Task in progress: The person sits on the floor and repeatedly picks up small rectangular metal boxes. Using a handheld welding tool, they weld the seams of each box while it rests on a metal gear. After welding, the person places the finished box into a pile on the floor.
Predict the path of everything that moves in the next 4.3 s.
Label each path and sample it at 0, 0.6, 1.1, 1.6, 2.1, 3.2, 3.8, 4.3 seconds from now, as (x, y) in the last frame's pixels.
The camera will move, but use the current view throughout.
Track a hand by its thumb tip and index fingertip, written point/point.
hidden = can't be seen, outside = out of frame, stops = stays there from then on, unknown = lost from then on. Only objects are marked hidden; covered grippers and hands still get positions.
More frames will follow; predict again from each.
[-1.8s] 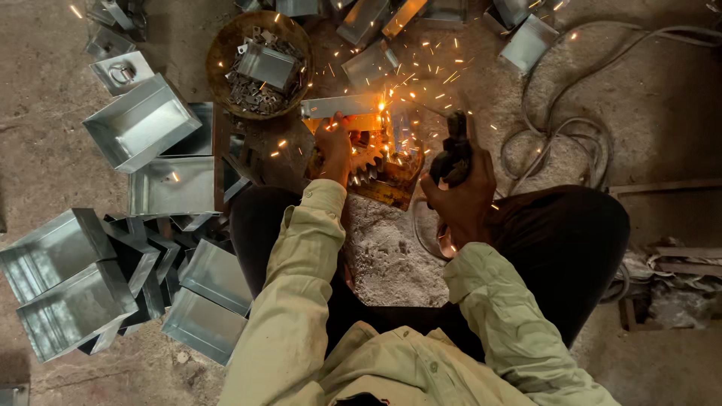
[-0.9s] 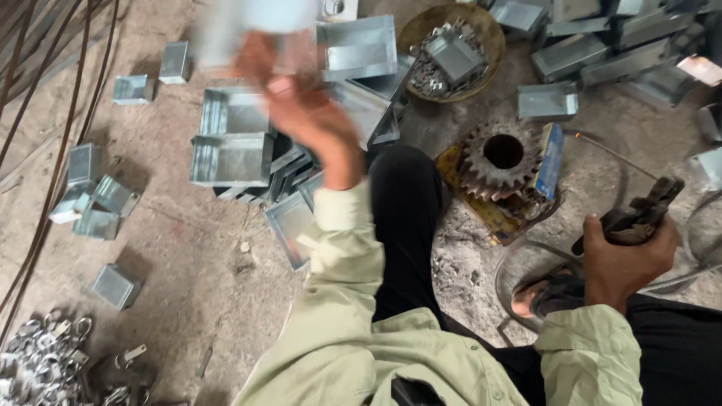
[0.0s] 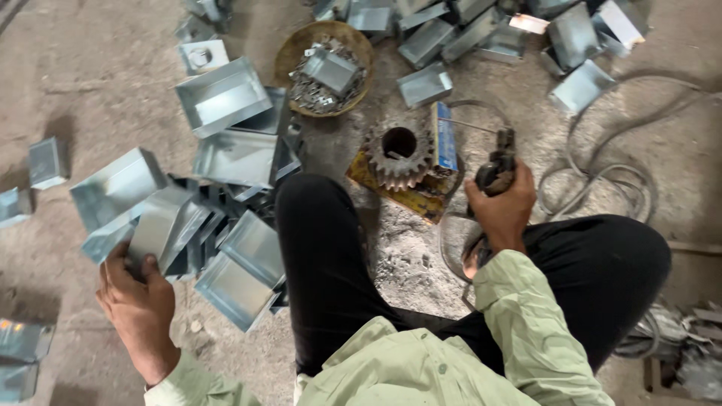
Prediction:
welding electrode holder: (498, 169) (499, 168) (479, 171) (476, 171) (480, 170) (475, 183) (489, 167) (483, 171)
rectangular metal box: (164, 229) (407, 140) (406, 136) (403, 133) (403, 133) hidden (410, 133) (396, 127)
left hand: (156, 256)/(134, 242) (399, 148)/(403, 122) (399, 148)/(400, 113) (368, 91)/(366, 76) (360, 85)/(356, 72) (360, 82)/(354, 67) (402, 146)/(401, 124) (391, 124)/(390, 124)
right hand: (469, 180)/(509, 158) (470, 178)/(509, 156) (457, 183)/(495, 155) (456, 185)/(492, 156) (457, 182)/(494, 156) (455, 191)/(466, 178) (463, 180)/(501, 153) (459, 183)/(496, 156)

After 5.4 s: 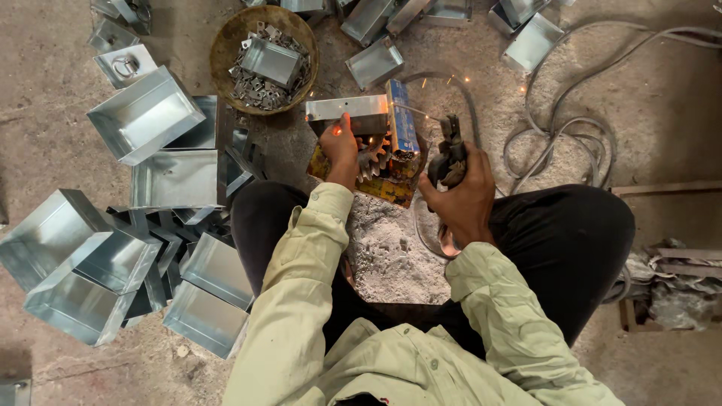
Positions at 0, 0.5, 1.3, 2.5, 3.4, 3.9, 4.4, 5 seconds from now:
welding electrode holder: (449, 156) (446, 155) (458, 152) (450, 154) (438, 155) (462, 149) (443, 164) (438, 157)
rectangular metal box: (347, 115) (347, 114) (349, 114) (356, 125) (357, 134) stops
left hand: (345, 115)/(349, 122) (347, 113)/(353, 123) (346, 111)/(351, 116) (354, 116)/(355, 104) (302, 106)/(299, 101) (330, 130)/(327, 122) (345, 144)/(341, 124) (320, 113)/(306, 93)
right hand: (424, 173)/(457, 144) (422, 176)/(453, 143) (432, 169)/(466, 139) (425, 171)/(462, 139) (417, 175)/(449, 140) (438, 162)/(463, 148) (423, 186)/(441, 151) (420, 176)/(453, 141)

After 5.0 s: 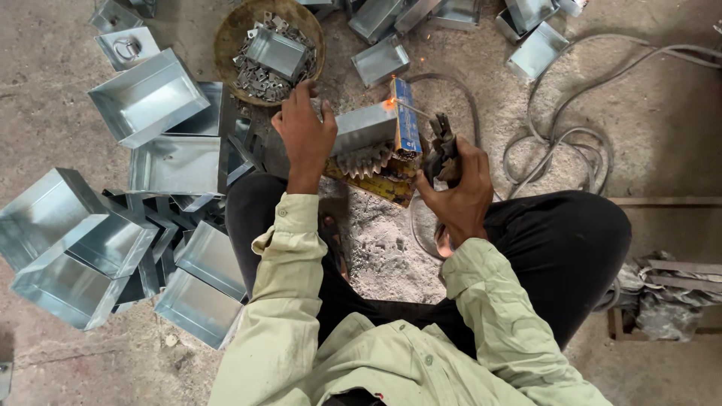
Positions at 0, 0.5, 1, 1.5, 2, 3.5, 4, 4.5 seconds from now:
welding electrode holder: (441, 155) (440, 154) (439, 152) (443, 150) (504, 169) (422, 159) (427, 156) (428, 153)
rectangular metal box: (361, 127) (361, 128) (361, 128) (357, 128) (365, 123) (337, 111) stops
left hand: (326, 105)/(313, 84) (326, 106)/(313, 85) (326, 105)/(313, 85) (326, 103)/(315, 83) (365, 127)/(349, 91) (344, 109)/(346, 113) (342, 109)/(346, 115) (341, 116)/(345, 117)
right hand: (422, 172)/(456, 139) (421, 172)/(455, 136) (422, 172)/(455, 137) (423, 169)/(455, 134) (522, 145)/(513, 149) (404, 184)/(438, 140) stops

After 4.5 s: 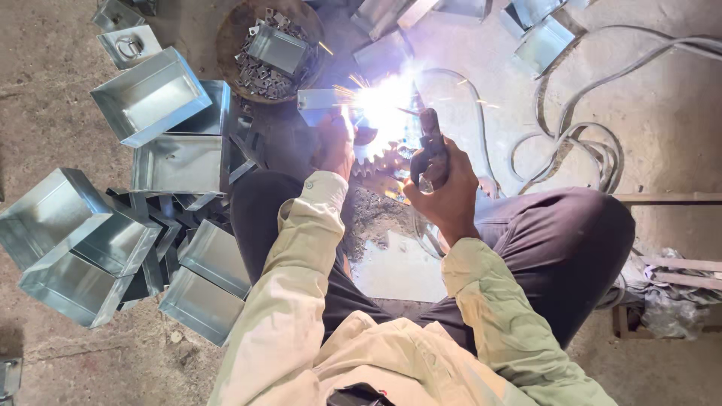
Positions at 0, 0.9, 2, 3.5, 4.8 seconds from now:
welding electrode holder: (430, 152) (463, 149) (472, 150) (444, 152) (446, 144)
rectangular metal box: (335, 107) (346, 110) (4, 367) stops
rectangular metal box: (51, 215) (51, 215) (60, 219) (368, 125) (356, 124)
left hand: (341, 115)/(345, 116) (348, 109)/(345, 108) (89, 245)/(85, 239) (345, 84)/(330, 58) (297, 61)/(300, 57)
right hand: (408, 179)/(441, 136) (432, 169)/(470, 133) (443, 170)/(474, 142) (424, 173)/(459, 135) (423, 171)/(454, 132)

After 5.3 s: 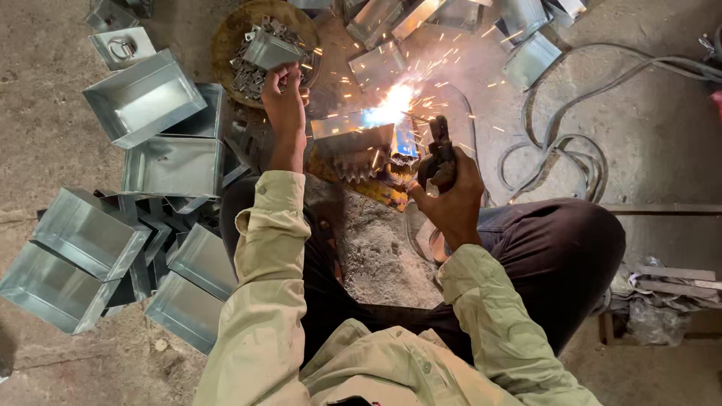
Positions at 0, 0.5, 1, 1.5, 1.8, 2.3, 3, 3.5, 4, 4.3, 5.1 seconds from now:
welding electrode holder: (439, 158) (452, 159) (450, 162) (436, 167) (435, 163) (438, 163) (439, 162) (452, 157) (455, 161) (453, 156) (438, 156)
rectangular metal box: (350, 135) (369, 128) (345, 121) (345, 119) (345, 115) (344, 117) (337, 113) (342, 115) (346, 108) (346, 120) (372, 125)
left hand: (295, 72)/(296, 67) (365, 143)/(358, 113) (345, 117)/(335, 111) (343, 117)/(342, 119) (341, 117)/(347, 121) (336, 116)/(341, 127) (331, 117)/(334, 120) (325, 114)/(333, 117) (348, 136)/(354, 129) (352, 112)/(354, 106) (335, 109)/(332, 92)
right hand: (414, 184)/(441, 151) (424, 182)/(463, 144) (425, 184)/(465, 148) (417, 189)/(449, 153) (416, 189)/(448, 152) (418, 189)/(452, 152) (419, 188)/(452, 150) (426, 182)/(460, 148) (431, 182)/(470, 145) (428, 183)/(465, 148) (417, 179)/(452, 141)

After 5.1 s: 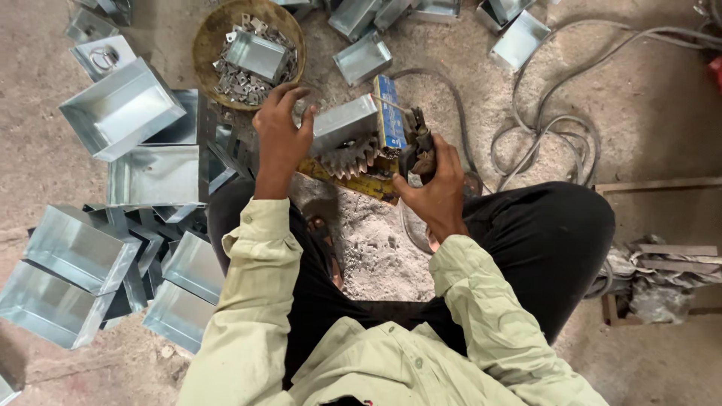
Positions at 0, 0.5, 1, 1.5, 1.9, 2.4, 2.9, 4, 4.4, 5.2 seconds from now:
welding electrode holder: (417, 149) (417, 150) (431, 145) (435, 148) (427, 155) (417, 155) (416, 153) (423, 147) (437, 152) (447, 146)
rectangular metal box: (342, 124) (340, 126) (339, 127) (349, 112) (330, 113) (328, 111) (327, 112) (327, 110) (327, 113) hidden
left hand: (311, 109)/(307, 92) (307, 103)/(301, 88) (298, 94)/(287, 78) (351, 128)/(337, 112) (326, 111)/(325, 108) (328, 111)/(333, 114) (331, 110)/(337, 114) (331, 108)/(335, 112) (330, 105)/(331, 108) (66, 203)/(2, 217)
right hand: (398, 174)/(431, 133) (398, 177)/(430, 135) (406, 169)/(438, 136) (409, 171)/(448, 133) (405, 182)/(441, 142) (396, 179)/(428, 140) (396, 179)/(427, 141) (399, 175)/(430, 136) (411, 170)/(445, 138) (422, 166)/(449, 137)

